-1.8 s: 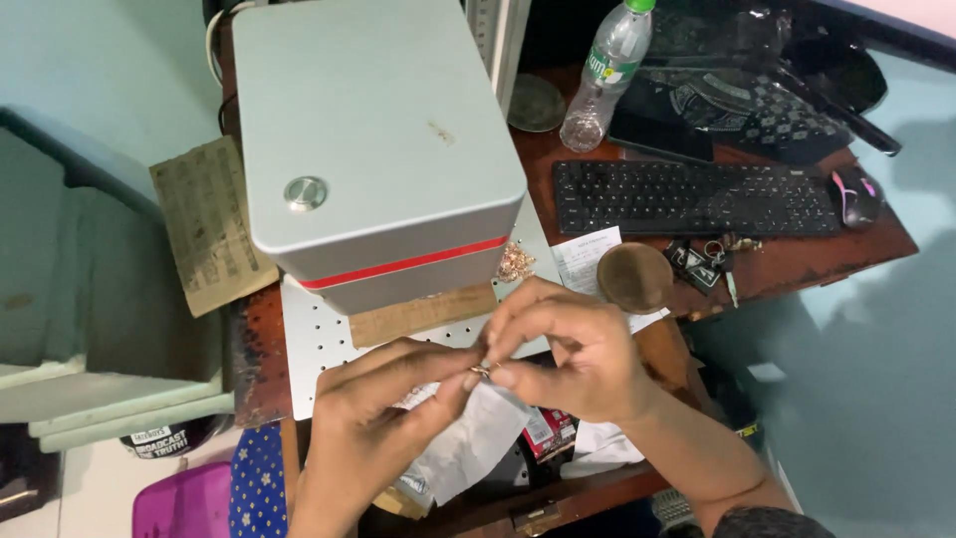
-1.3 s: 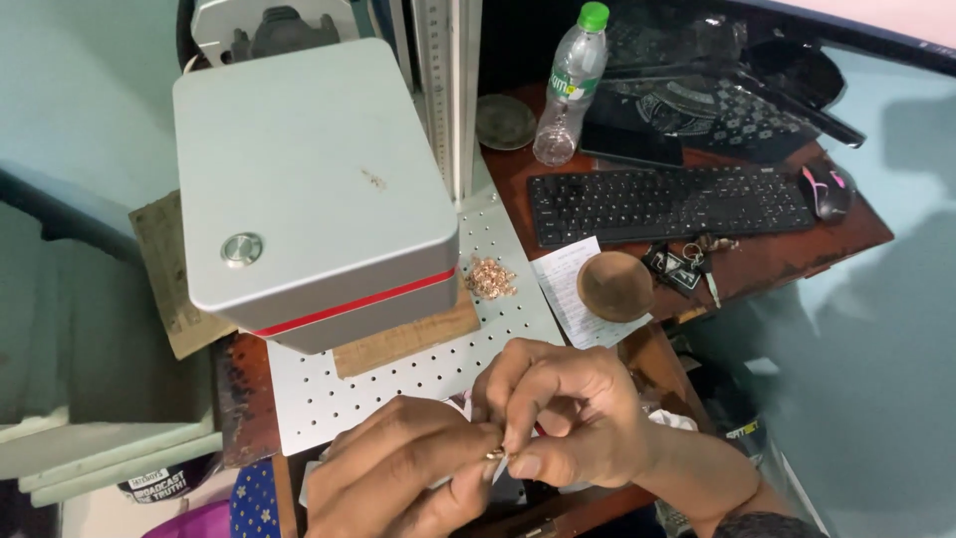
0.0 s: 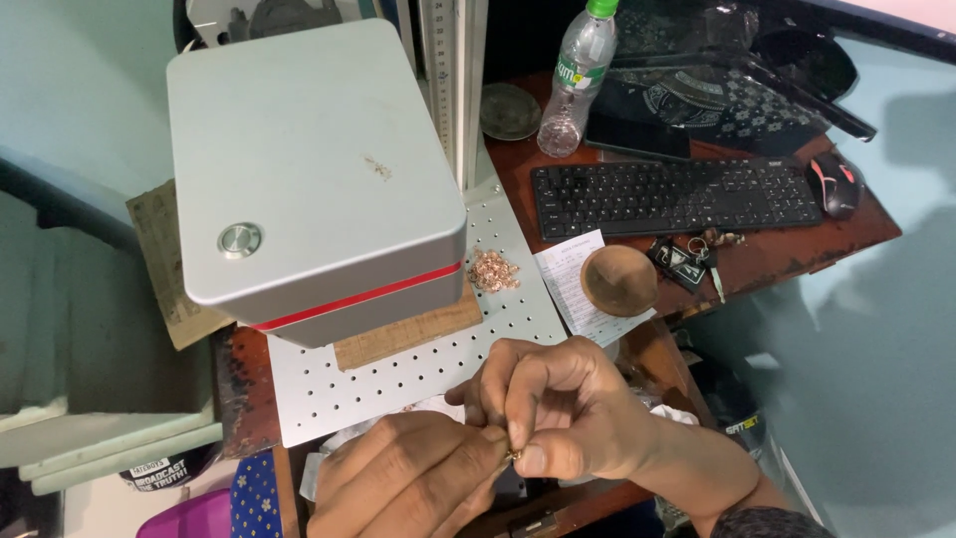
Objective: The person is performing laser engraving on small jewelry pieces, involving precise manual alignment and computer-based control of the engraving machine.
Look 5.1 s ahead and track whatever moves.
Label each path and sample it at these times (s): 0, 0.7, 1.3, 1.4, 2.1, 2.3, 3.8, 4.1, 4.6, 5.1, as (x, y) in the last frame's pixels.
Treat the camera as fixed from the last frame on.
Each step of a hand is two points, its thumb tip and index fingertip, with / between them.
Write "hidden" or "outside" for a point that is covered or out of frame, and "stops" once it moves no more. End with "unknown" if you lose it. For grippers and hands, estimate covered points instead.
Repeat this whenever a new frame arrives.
small gold jewelry clasp: (512, 454) (507, 445) (506, 459) (508, 459) (506, 459) (507, 462) (506, 466) (505, 462) (496, 443) (485, 432)
left hand: (506, 445)/(505, 433) (505, 442)/(499, 427) (502, 456)/(509, 444) (503, 457)/(508, 445) (505, 451)/(510, 453) (508, 456)/(504, 447) (511, 461)/(511, 455) (510, 460)/(509, 453) (502, 440)/(495, 459) (493, 436)/(490, 452)
right hand: (520, 450)/(527, 435) (512, 440)/(521, 420) (527, 462)/(530, 444) (526, 465)/(529, 444) (528, 470)/(527, 451) (531, 464)/(528, 449) (526, 472)/(526, 457) (525, 469)/(524, 453) (516, 451)/(515, 434) (508, 450)/(497, 426)

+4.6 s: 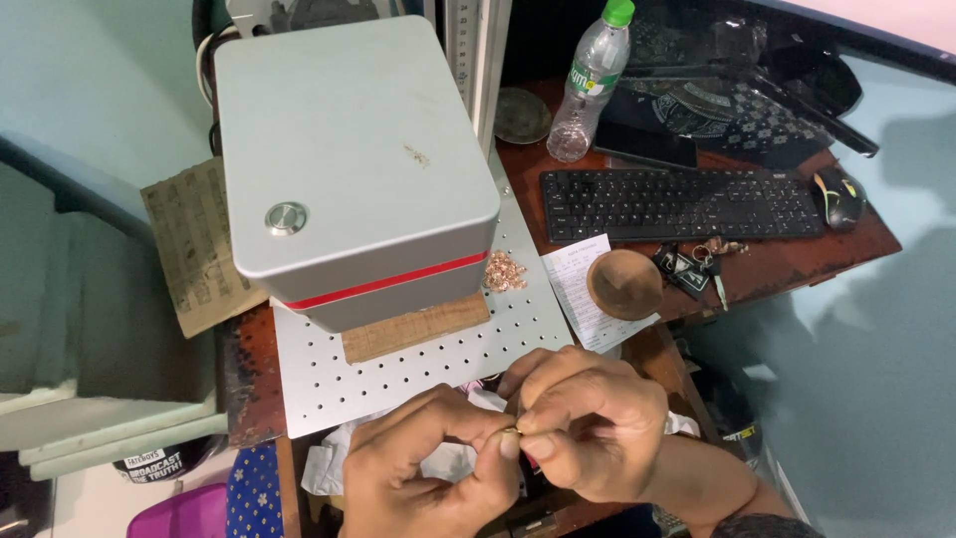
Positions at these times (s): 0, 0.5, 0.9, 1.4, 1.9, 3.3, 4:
left hand: (517, 427)/(509, 446) (507, 425)/(503, 440) (506, 421)/(511, 415) (497, 430)/(508, 402) (519, 454)/(525, 423) (508, 439)/(504, 408) (518, 431)/(508, 414)
right hand: (530, 439)/(529, 423) (523, 437)/(512, 414) (537, 425)/(516, 404) (535, 431)/(541, 400) (525, 435)/(525, 384) (535, 427)/(524, 413) (533, 422)/(522, 414)

